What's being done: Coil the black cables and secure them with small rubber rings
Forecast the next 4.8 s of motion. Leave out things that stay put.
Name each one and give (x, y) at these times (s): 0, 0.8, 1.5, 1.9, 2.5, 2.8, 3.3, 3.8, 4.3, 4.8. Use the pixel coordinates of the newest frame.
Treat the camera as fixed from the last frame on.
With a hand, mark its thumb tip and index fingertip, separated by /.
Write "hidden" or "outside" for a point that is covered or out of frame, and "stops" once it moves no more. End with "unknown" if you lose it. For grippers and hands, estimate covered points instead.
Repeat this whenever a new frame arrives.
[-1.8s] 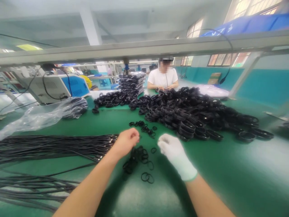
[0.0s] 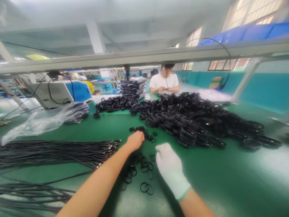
small black rubber ring: (144, 137) (150, 155) hidden hidden hidden hidden hidden hidden hidden hidden
small black rubber ring: hidden hidden (145, 131) (151, 148) (151, 151) (146, 154) (147, 156) (152, 162) hidden hidden
small black rubber ring: hidden hidden hidden hidden hidden hidden hidden (139, 158) (146, 155) (141, 155)
left hand: (146, 138)/(145, 137) (138, 156)/(137, 157) (144, 132)/(144, 132) (151, 150)/(151, 149) (140, 155)/(141, 154) (142, 150)/(144, 153) (144, 158)/(145, 159) (137, 156)/(139, 158) (146, 156)/(146, 158) (137, 148)/(136, 151)
right hand: (160, 153)/(155, 150) (155, 154)/(152, 155) (158, 151)/(154, 152) (153, 147)/(153, 146) (152, 150)/(152, 151) (148, 152)/(149, 155) (150, 149)/(145, 152) (154, 144)/(148, 150) (153, 145)/(146, 151) (148, 155)/(147, 162)

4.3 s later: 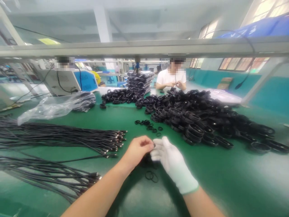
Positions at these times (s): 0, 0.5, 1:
left hand: (154, 146)/(154, 148) (145, 138)/(143, 141) (148, 139)/(148, 142)
right hand: (162, 137)/(154, 142) (155, 145)/(153, 152) (160, 146)/(158, 151)

